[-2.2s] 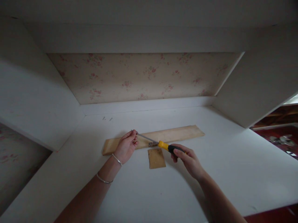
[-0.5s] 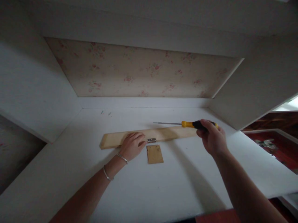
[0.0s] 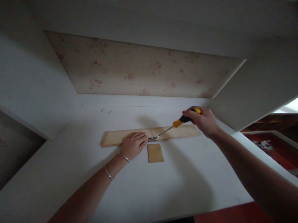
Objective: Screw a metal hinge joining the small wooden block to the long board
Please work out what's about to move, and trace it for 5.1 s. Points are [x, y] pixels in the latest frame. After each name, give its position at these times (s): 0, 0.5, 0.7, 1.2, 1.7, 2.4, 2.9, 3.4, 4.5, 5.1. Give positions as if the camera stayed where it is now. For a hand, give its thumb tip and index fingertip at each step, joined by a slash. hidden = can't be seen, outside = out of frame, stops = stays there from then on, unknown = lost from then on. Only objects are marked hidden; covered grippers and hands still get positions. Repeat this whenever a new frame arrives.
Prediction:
yellow and black screwdriver: [177, 123] [169, 123] [162, 121] [157, 123] [160, 125] stops
small metal screw: [157, 136] [156, 137] [156, 137] [154, 139] stops
right hand: [183, 111]/[184, 116] [172, 111]/[175, 115] [161, 111]/[163, 106] [154, 116]/[158, 108] [156, 117]/[165, 110] [156, 118]/[168, 112] [156, 119]/[169, 112] [161, 120]/[161, 111] [153, 116]/[167, 110] [158, 120]/[168, 111]

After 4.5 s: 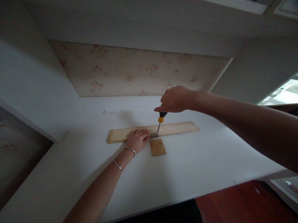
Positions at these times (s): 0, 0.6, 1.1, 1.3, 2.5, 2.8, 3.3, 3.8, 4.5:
right hand: [156, 111]/[167, 106] [160, 114]/[167, 106] [155, 112]/[165, 105] [159, 117]/[157, 108] [157, 111]/[158, 105] [161, 112]/[163, 106] [158, 111]/[165, 105] [159, 113]/[162, 107] [157, 112]/[170, 105]

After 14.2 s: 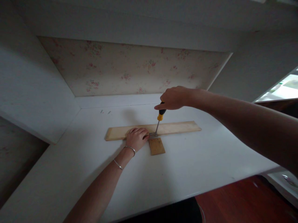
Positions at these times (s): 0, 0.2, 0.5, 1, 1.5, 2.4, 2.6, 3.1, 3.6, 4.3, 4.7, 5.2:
right hand: [157, 110]/[166, 105] [157, 110]/[164, 105] [159, 114]/[160, 107] [157, 111]/[165, 105] [156, 110]/[160, 106] [156, 111]/[161, 106] [156, 110]/[165, 106] [157, 115]/[160, 108] [156, 111]/[162, 106] [157, 114]/[163, 106] [161, 115]/[158, 107] [157, 112]/[161, 107]

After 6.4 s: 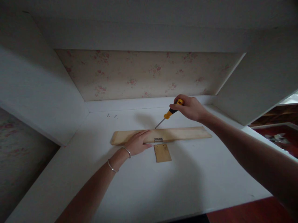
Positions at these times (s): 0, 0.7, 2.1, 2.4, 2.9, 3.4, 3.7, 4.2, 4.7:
yellow and black screwdriver: [168, 115] [183, 132] [178, 135] [179, 135] [176, 136] [173, 138] [173, 140] [172, 143] [172, 147]
small metal screw: [115, 116] hidden [146, 132] [149, 133] [147, 136] [146, 139] stops
left hand: [151, 144]/[152, 132] [119, 117]/[117, 117] [145, 134]/[145, 133] [147, 135]/[147, 135] [146, 137]/[147, 139] [147, 138]/[145, 142] [146, 139]/[143, 143] [148, 140]/[145, 145] [147, 137]/[146, 140]
right hand: [171, 106]/[175, 106] [194, 126]/[195, 128] [194, 131]/[193, 131] [195, 131]/[194, 131] [191, 133]/[191, 131] [189, 142]/[189, 135] [189, 145]/[188, 137] [187, 146]/[188, 139] [187, 161]/[186, 149]

